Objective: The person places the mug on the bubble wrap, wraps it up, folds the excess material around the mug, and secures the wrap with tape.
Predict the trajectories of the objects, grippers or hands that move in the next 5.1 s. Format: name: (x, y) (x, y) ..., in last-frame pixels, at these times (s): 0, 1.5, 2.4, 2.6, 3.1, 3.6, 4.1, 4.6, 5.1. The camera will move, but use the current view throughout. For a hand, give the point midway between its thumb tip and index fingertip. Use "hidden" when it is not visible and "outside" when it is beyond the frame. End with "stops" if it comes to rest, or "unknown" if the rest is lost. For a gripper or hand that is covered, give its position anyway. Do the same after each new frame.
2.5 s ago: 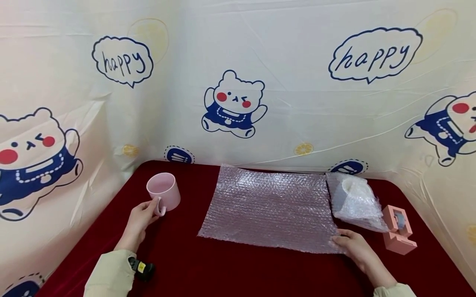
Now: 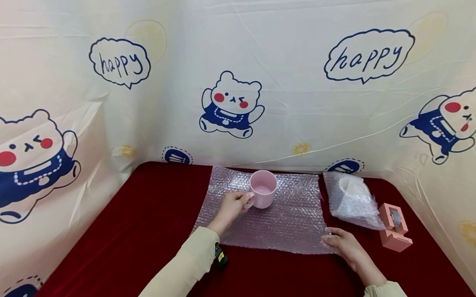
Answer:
bubble wrap sheet: (264, 211) (265, 212) (260, 212) (257, 212) (246, 208) (243, 208) stops
left hand: (243, 197) (224, 195) (199, 194) (203, 192) (204, 190) (203, 192) (202, 193) (202, 191) (206, 186)
right hand: (321, 235) (319, 232) (311, 220) (310, 209) (288, 187) (274, 183) (262, 198) (257, 199) (257, 203)

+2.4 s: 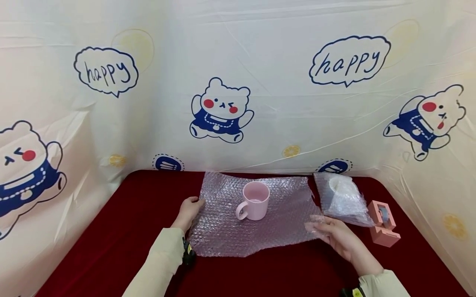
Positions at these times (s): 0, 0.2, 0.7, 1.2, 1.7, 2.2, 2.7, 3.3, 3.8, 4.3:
bubble wrap sheet: (254, 215) (251, 216) (240, 213) (236, 212) (237, 211) (237, 210) (237, 210) (238, 211) (238, 212) (244, 214)
left hand: (192, 201) (196, 198) (197, 196) (196, 198) (194, 199) (195, 198) (199, 192) (216, 183) (224, 185) (240, 193)
right hand: (304, 221) (302, 210) (281, 190) (266, 186) (256, 201) (250, 203) (251, 206) (253, 209) stops

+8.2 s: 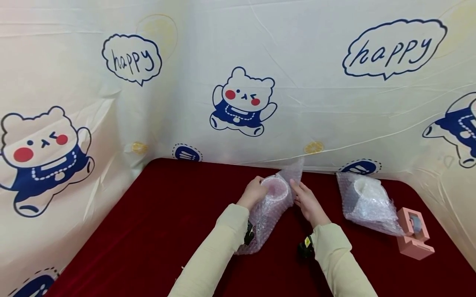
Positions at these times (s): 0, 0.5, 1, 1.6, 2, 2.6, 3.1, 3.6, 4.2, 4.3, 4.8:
bubble wrap sheet: (269, 205) (268, 206) (269, 206) (268, 207) (268, 209) (265, 210) (262, 213) (261, 214) (263, 213) (263, 213) (267, 208)
left hand: (259, 185) (259, 184) (258, 183) (259, 184) (260, 183) (257, 180) (245, 194) (231, 218) (234, 218) (234, 216) (240, 213)
right hand: (288, 181) (284, 181) (287, 174) (279, 176) (276, 176) stops

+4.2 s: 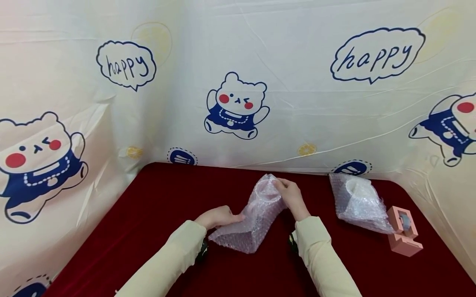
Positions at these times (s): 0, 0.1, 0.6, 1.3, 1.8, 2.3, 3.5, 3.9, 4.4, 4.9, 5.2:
bubble wrap sheet: (257, 214) (258, 214) (262, 209) (263, 207) stops
left hand: (229, 220) (229, 218) (235, 215) (248, 201) (252, 197) (254, 196) (260, 191) stops

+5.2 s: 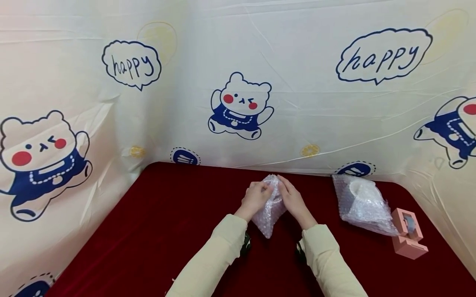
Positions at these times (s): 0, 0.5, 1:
right hand: (272, 178) (287, 182) (347, 184)

